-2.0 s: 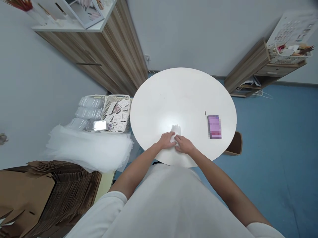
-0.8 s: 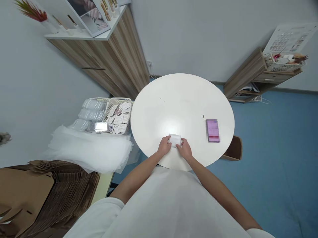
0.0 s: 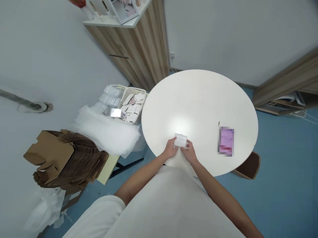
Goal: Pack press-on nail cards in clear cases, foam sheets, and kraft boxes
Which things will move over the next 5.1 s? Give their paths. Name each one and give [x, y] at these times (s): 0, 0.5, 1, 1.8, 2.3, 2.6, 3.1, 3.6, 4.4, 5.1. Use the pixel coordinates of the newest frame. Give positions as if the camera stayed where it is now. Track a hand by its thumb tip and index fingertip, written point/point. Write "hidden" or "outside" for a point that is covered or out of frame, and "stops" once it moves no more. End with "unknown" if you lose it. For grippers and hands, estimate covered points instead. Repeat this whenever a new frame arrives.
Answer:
small case wrapped in white foam: [180, 141] [156, 120] [149, 107] stops
brown kraft mailer box: [50, 154] [50, 154] [50, 154] [50, 154] [50, 154] [50, 154] [50, 154] [50, 154] [52, 155] [41, 155]
left hand: [177, 147]/[176, 138] [153, 128]/[152, 120] [147, 119]/[149, 109] [146, 121]/[149, 111] [148, 123]/[149, 114] [146, 128]/[149, 122] [130, 151]/[133, 145] [72, 172]/[71, 168] [60, 169]/[68, 169] [47, 175]/[57, 168]
right hand: [182, 148]/[186, 140] [156, 127]/[162, 119] [150, 114]/[156, 106] [151, 117]/[155, 109] [153, 118]/[158, 111] [153, 126]/[157, 119] [138, 138]/[139, 136] [84, 149]/[83, 144] [63, 142]/[69, 140] [43, 151]/[54, 138]

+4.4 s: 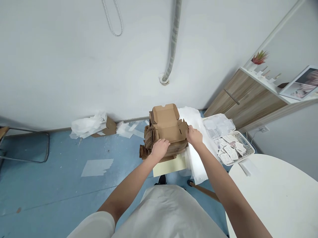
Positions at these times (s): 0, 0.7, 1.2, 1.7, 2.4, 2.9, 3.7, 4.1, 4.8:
brown kraft mailer box: [167, 126] [172, 123] [175, 121] [189, 117] [296, 237] outside outside outside outside
left hand: [169, 144]/[168, 146] [168, 142]/[170, 142] [167, 138]/[159, 127] [167, 129]/[166, 125] [250, 202]/[248, 199] [258, 232]/[266, 221] outside outside outside
right hand: [189, 130]/[189, 131] [191, 132]/[193, 126] [199, 127]/[196, 121] [223, 135]/[217, 133] outside outside outside outside outside

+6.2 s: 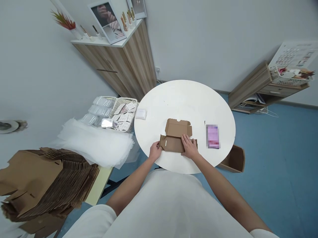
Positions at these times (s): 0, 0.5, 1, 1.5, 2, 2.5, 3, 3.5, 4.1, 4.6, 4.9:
brown kraft mailer box: [177, 137] [177, 137] [176, 137] [176, 136] [175, 136] [176, 136] [176, 136] [177, 135] [179, 134] [183, 131] [183, 130]
left hand: [161, 148]/[161, 141] [166, 144]/[164, 142] [165, 145]/[164, 144] [166, 145]/[163, 139] [169, 154]/[172, 136] [171, 155]/[172, 136] [173, 156]/[173, 136] [169, 149]/[165, 139] [169, 148]/[168, 142] [173, 146]/[168, 139] [169, 150]/[164, 142]
right hand: [182, 154]/[181, 137] [181, 154]/[180, 137] [180, 158]/[179, 138] [181, 156]/[179, 138] [181, 156]/[181, 137] [193, 148]/[195, 142] [186, 146]/[187, 142] [188, 146]/[189, 146] [186, 150]/[190, 145] [187, 149]/[192, 142] [191, 149]/[197, 141]

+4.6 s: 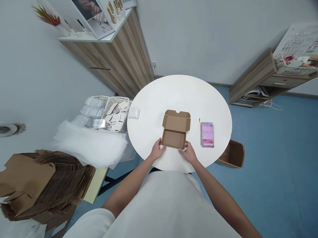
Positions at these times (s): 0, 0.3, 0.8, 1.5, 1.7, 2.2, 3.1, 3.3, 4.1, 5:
small case wrapped in white foam: [134, 113] [134, 113] [134, 113] [134, 115] [134, 115] [156, 133] [171, 137] [169, 137] [164, 136] [164, 136]
left hand: [165, 146]/[161, 138] [161, 150]/[157, 142] [133, 126]/[130, 120] [133, 120]/[132, 117] [133, 119]/[133, 119] [155, 137]/[155, 132] [173, 144]/[169, 136] [171, 145]/[169, 137] [163, 117]/[167, 123] [155, 116]/[164, 120]
right hand: [180, 149]/[185, 141] [183, 149]/[190, 140] [142, 130]/[144, 127] [139, 117]/[142, 116] [139, 118]/[144, 117] [163, 138]/[168, 137] [177, 142]/[178, 138] [177, 142]/[177, 139] [190, 123]/[186, 127] [185, 129]/[183, 122]

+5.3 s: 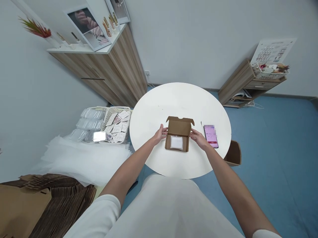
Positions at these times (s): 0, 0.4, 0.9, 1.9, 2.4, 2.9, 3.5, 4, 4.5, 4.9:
brown kraft mailer box: [178, 134] [178, 136] [178, 141] [178, 144] [178, 141] stops
left hand: [162, 124]/[169, 128] [158, 127]/[169, 132] [168, 142]/[167, 144] [170, 154]/[170, 145] [171, 147]/[169, 135] [167, 139]/[168, 133] [167, 139]/[169, 135] [168, 133]/[168, 139] [168, 134]/[169, 134] [167, 138]/[168, 134]
right hand: [191, 136]/[189, 128] [193, 141]/[189, 132] [193, 143]/[191, 146] [189, 154]/[189, 147] [190, 139]/[190, 139] [190, 134]/[190, 140] [189, 134]/[189, 139] [190, 135]/[188, 138] [191, 136]/[189, 135] [191, 139]/[190, 136]

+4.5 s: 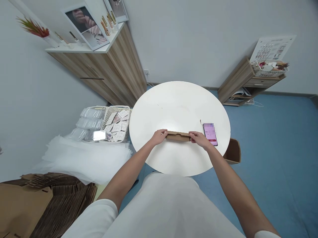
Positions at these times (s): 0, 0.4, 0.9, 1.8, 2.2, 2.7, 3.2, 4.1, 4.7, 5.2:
brown kraft mailer box: [178, 137] [178, 137] [177, 138] [177, 145] [183, 147] [263, 155] [283, 154] [256, 153] hidden hidden
left hand: [167, 133]/[168, 132] [167, 136]/[167, 132] [167, 140]/[166, 137] [169, 149]/[165, 143] [174, 149]/[170, 145] [245, 157]/[239, 143] [266, 154]/[260, 144] [220, 159]/[214, 151] [154, 176]/[152, 168] [134, 160]/[131, 155]
right hand: [190, 135]/[188, 134] [190, 137]/[189, 135] [189, 142]/[189, 138] [187, 151]/[191, 146] [191, 154]/[193, 147] [263, 167]/[263, 162] [281, 166]/[285, 164] [229, 158]/[223, 156] [172, 164]/[170, 163] [149, 150]/[147, 149]

